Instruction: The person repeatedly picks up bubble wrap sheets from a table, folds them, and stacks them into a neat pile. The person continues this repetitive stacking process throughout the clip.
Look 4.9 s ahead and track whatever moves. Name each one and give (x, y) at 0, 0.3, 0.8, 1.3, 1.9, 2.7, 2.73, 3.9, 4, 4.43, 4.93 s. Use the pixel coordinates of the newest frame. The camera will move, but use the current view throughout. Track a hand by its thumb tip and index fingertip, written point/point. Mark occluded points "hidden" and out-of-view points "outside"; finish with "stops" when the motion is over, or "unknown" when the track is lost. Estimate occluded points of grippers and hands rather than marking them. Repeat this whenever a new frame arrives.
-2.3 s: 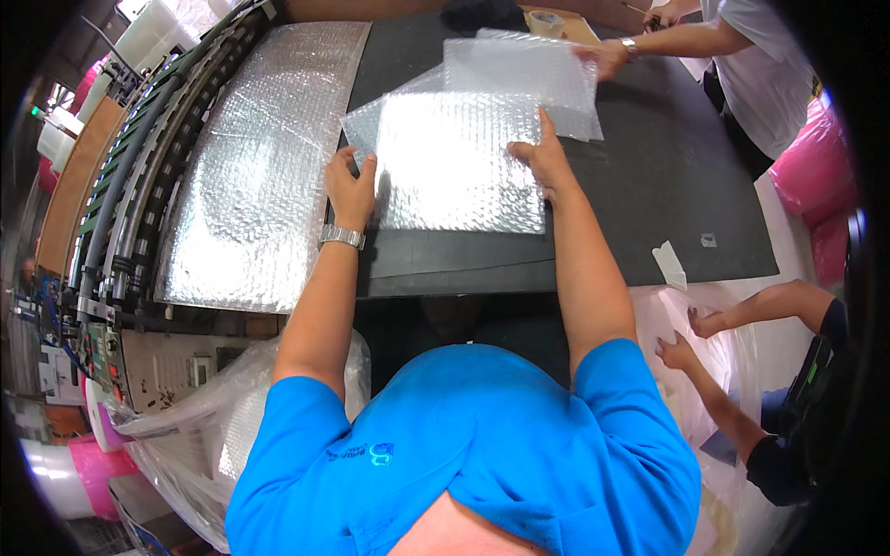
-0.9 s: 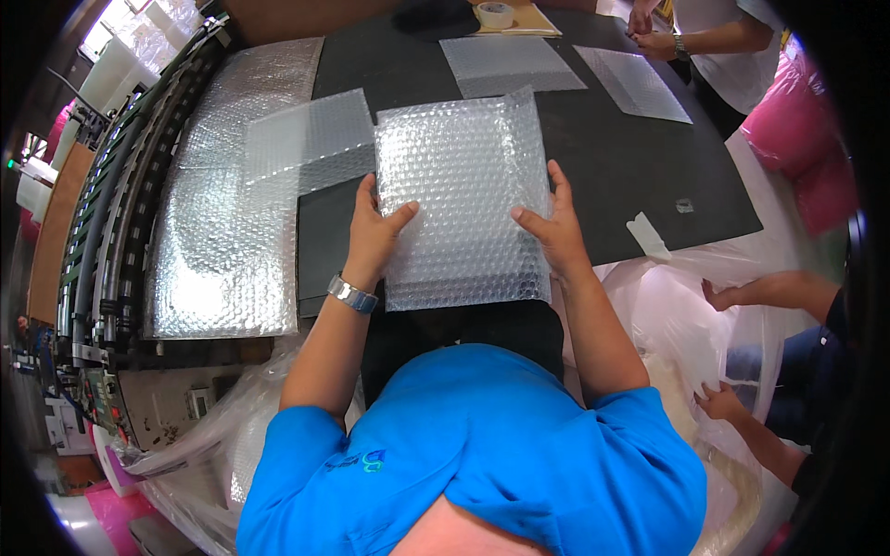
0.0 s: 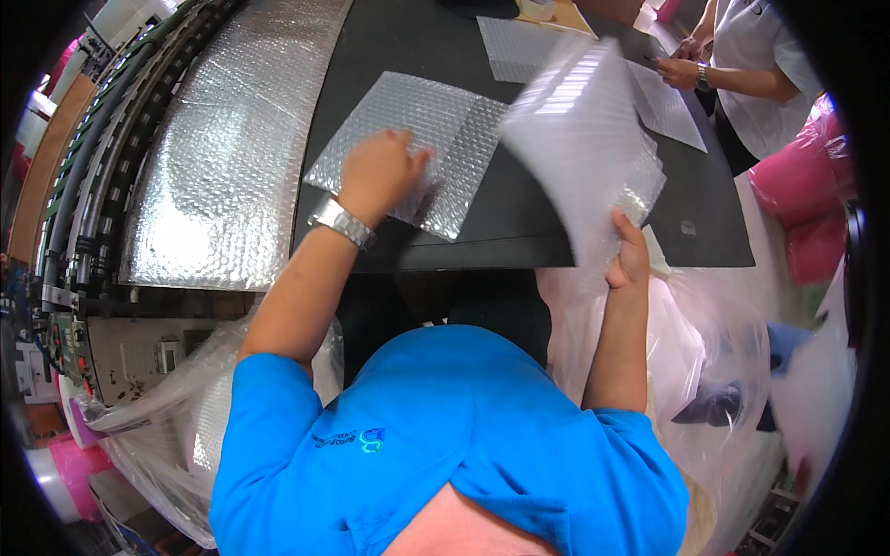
stack of bubble wrap sheets: (584, 146) (483, 181) (462, 185) (478, 125) (474, 107) (468, 105) (467, 103) (462, 112) (459, 112) (382, 43) (349, 34)
single bubble wrap sheet: (413, 150) (381, 132) hidden hidden hidden hidden hidden hidden hidden hidden hidden
left hand: (427, 159)/(400, 145) (380, 151)/(346, 139) (404, 176)/(393, 149) (401, 153)/(380, 110) (418, 140)/(402, 112) (422, 144)/(406, 116) (422, 144)/(406, 116) (429, 143)/(411, 112) (427, 141)/(409, 111) (333, 90)/(352, 81) (304, 89)/(345, 79)
right hand: (616, 212)/(607, 197) (547, 206)/(542, 188) (532, 195)/(539, 171) (555, 154)/(569, 116) (546, 128)/(560, 106) outside/(557, 9) outside/(557, 10) (402, 8)/(423, 6) outside (527, 137)/(532, 161) (487, 206)/(494, 216)

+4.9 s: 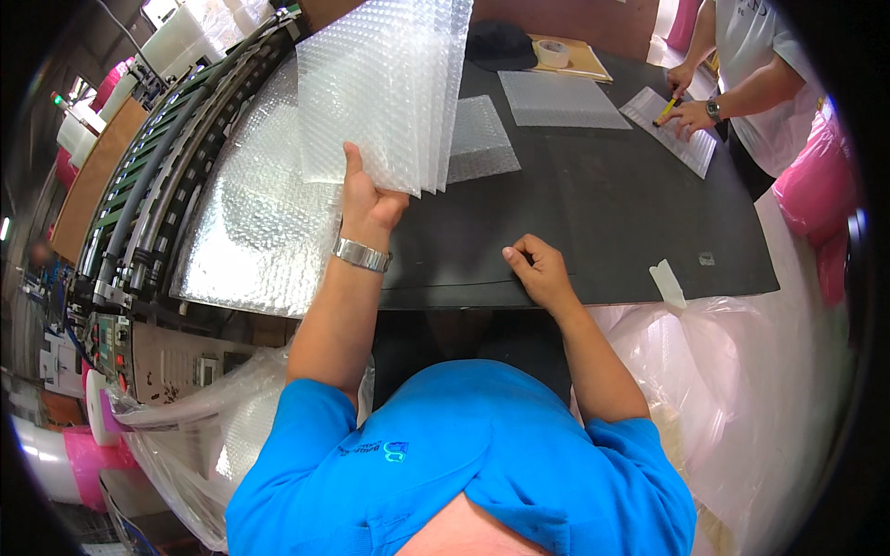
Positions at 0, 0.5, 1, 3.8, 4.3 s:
stack of bubble wrap sheets: (382, 95) (393, 99) (402, 104) hidden hidden
left hand: (346, 143)/(381, 135) (353, 151)/(390, 141) (370, 157)/(407, 146) unknown

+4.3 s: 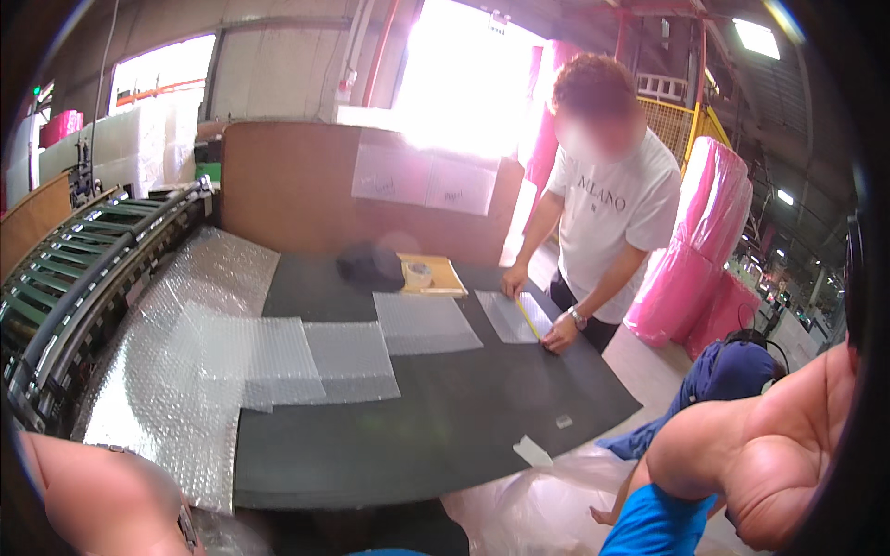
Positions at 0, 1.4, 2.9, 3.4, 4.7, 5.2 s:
stack of bubble wrap sheets: (292, 361) (291, 365) (366, 440) (364, 403) (375, 403) (361, 393)
left hand: outside/(92, 459) (249, 400)/(246, 383) (301, 407)/(291, 389) (309, 430)/(248, 362) (353, 439)/(330, 404) (351, 435)/(328, 410)
right hand: (635, 404)/(664, 302) (341, 363)/(353, 348) (435, 436)/(451, 395) (435, 424)/(454, 369) (426, 399)/(423, 334) (378, 371)/(370, 348)

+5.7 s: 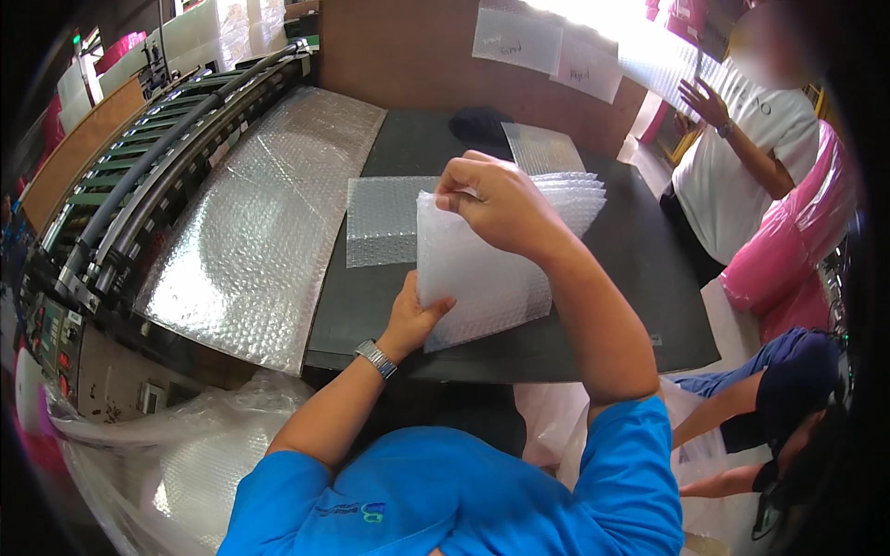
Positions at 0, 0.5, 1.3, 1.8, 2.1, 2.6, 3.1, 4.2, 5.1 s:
stack of bubble wrap sheets: (487, 264) (473, 266) (479, 253) (452, 212) (409, 209) (425, 211) (460, 237) hidden hidden
left hand: (453, 300)/(435, 272) (453, 298)/(435, 268) (453, 303)/(435, 274) (410, 262)/(420, 250) (380, 238)/(401, 234) (386, 241)/(409, 237) (431, 284)/(434, 267) (433, 357)/(430, 340) (342, 226)/(318, 202)
right hand: (449, 193)/(453, 187) (443, 194)/(458, 193) (568, 144)/(555, 165) (632, 227)/(642, 210) (590, 297)/(590, 292) (555, 309)/(549, 312) (550, 322)/(536, 295) (643, 506)/(654, 515) (491, 233)/(505, 223)

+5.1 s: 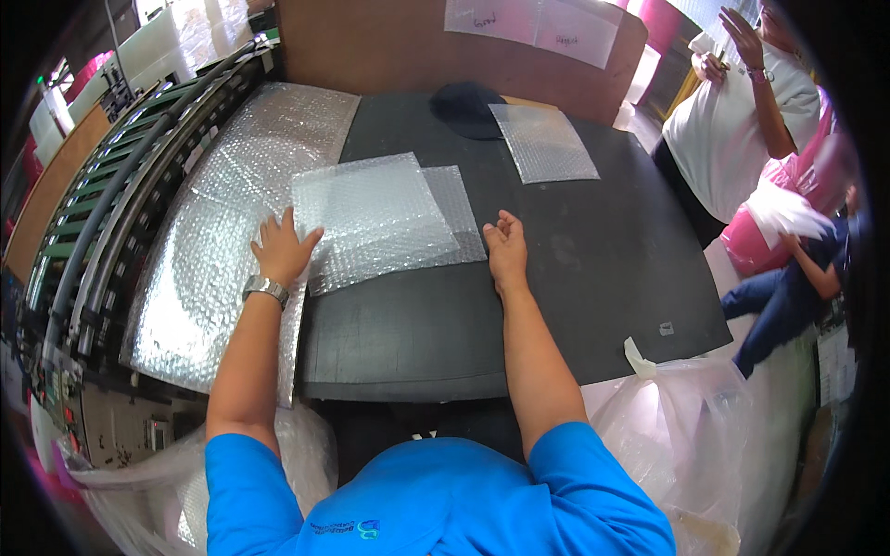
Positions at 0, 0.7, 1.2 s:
stack of bubble wrap sheets: (378, 222) (409, 251) (378, 233)
left hand: (321, 235)/(293, 211) (382, 254)/(361, 223) (405, 265)/(360, 198)
right hand: (486, 225)/(500, 212) (495, 242)/(497, 235) (516, 212)/(504, 145)

